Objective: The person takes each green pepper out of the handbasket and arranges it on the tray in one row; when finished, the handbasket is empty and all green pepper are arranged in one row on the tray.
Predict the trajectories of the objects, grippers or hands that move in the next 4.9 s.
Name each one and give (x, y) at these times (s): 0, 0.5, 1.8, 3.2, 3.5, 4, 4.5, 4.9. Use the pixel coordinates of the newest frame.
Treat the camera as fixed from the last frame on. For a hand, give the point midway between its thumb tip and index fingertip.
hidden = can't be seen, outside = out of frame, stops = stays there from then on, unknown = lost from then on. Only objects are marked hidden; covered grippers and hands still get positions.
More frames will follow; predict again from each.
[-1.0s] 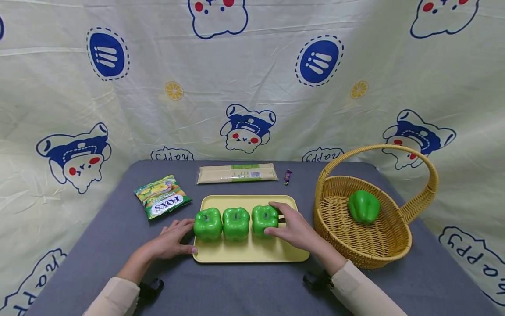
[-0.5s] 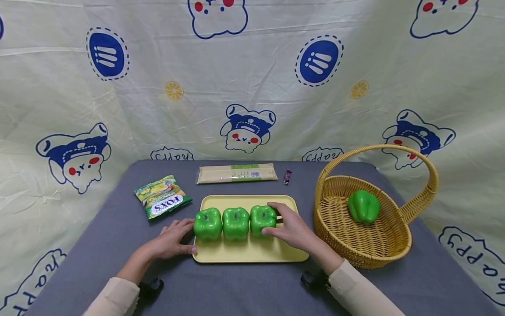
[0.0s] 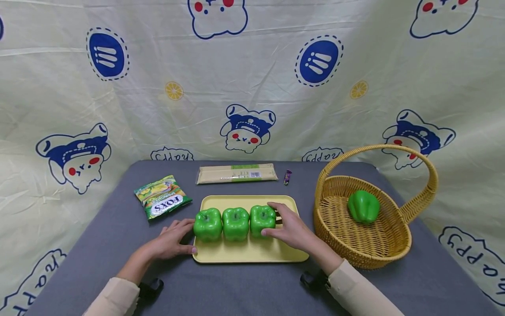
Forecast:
right hand: (273, 215) (277, 210) (310, 201) (362, 179) (362, 178) (360, 181) (361, 190) (364, 194)

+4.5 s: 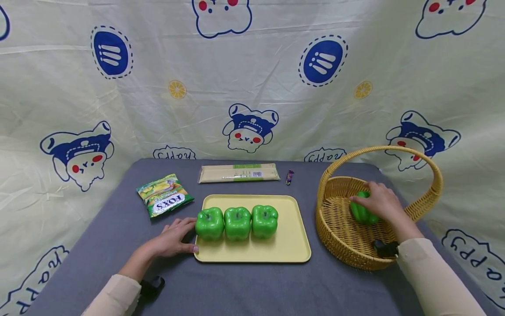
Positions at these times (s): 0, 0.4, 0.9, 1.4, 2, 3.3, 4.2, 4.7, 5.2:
green bell pepper: (365, 207) (365, 207) (362, 207) (357, 211) (355, 208) (347, 204) (312, 213) (298, 215) (293, 216)
right hand: (364, 191) (367, 195) (362, 195) (353, 197) (354, 199) (353, 197) (320, 209) (306, 211) (301, 213)

